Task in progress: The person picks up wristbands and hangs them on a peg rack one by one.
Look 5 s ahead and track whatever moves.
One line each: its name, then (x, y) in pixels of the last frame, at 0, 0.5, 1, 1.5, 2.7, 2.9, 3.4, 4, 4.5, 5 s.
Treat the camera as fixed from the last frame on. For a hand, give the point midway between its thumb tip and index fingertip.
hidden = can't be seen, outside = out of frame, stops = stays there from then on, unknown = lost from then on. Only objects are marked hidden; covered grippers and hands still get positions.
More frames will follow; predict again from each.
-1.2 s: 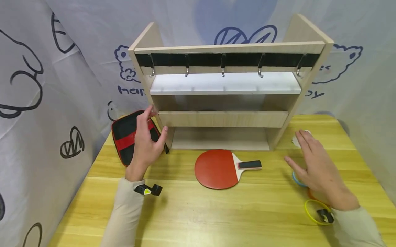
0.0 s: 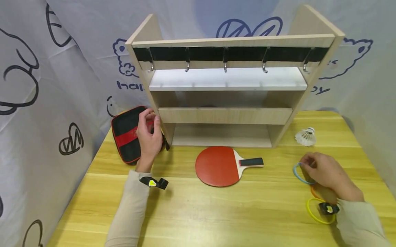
blue wristband: (304, 174) (294, 162) (296, 128) (308, 81) (298, 82) stops
right hand: (294, 163) (289, 153) (299, 122) (319, 79) (314, 103) (317, 115) (320, 139) (321, 154) (322, 167) (324, 167)

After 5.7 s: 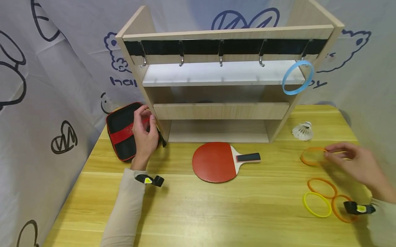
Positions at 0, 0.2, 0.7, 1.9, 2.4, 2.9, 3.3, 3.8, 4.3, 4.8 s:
orange wristband: (314, 156) (308, 151) (299, 130) (268, 80) (268, 69) (260, 79) (258, 75) stops
right hand: (317, 150) (311, 146) (307, 131) (282, 90) (276, 82) (264, 96) (265, 101) (271, 116) (283, 126) (299, 137)

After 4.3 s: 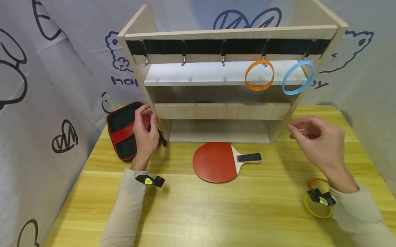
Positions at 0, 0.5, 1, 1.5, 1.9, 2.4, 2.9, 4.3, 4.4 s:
orange wristband: (320, 186) (320, 186) (320, 186) (320, 186) (320, 186) (323, 189) (325, 185) (267, 152) (263, 149)
right hand: (285, 126) (301, 138) (308, 152) (308, 165) (311, 173) (316, 178) (319, 174) (275, 147) (272, 145)

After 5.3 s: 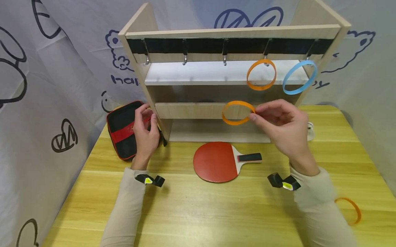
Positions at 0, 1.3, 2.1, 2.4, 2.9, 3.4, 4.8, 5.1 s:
orange wristband: (238, 113) (224, 77) (226, 78) (221, 76) stops
right hand: (250, 115) (233, 88) (234, 92) (244, 102) (271, 123) (304, 133) (308, 189) (308, 189)

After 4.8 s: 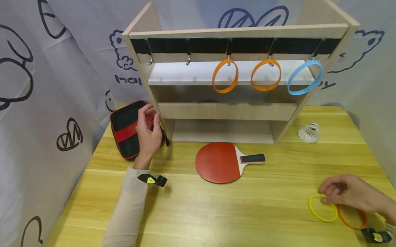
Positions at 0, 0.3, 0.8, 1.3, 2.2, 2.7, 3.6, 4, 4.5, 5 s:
yellow wristband: (323, 209) (323, 208) (304, 190) (276, 173) (231, 141) (212, 114) (192, 73) stops
right hand: (313, 191) (312, 191) (300, 177) (279, 164) (241, 140) (224, 118) (198, 77) (199, 84) (222, 106) (250, 132)

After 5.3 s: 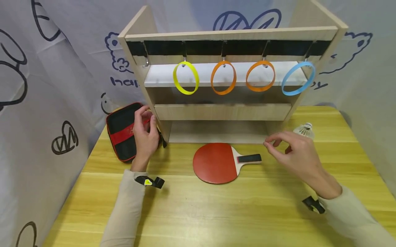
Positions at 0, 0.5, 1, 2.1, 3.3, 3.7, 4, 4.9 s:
orange wristband: (343, 209) (343, 209) (343, 209) (344, 210) (281, 174) (264, 163) (244, 148) (196, 123)
right hand: (262, 144) (279, 156) (304, 165) (330, 191) (285, 165) (266, 156) (247, 145) (204, 130)

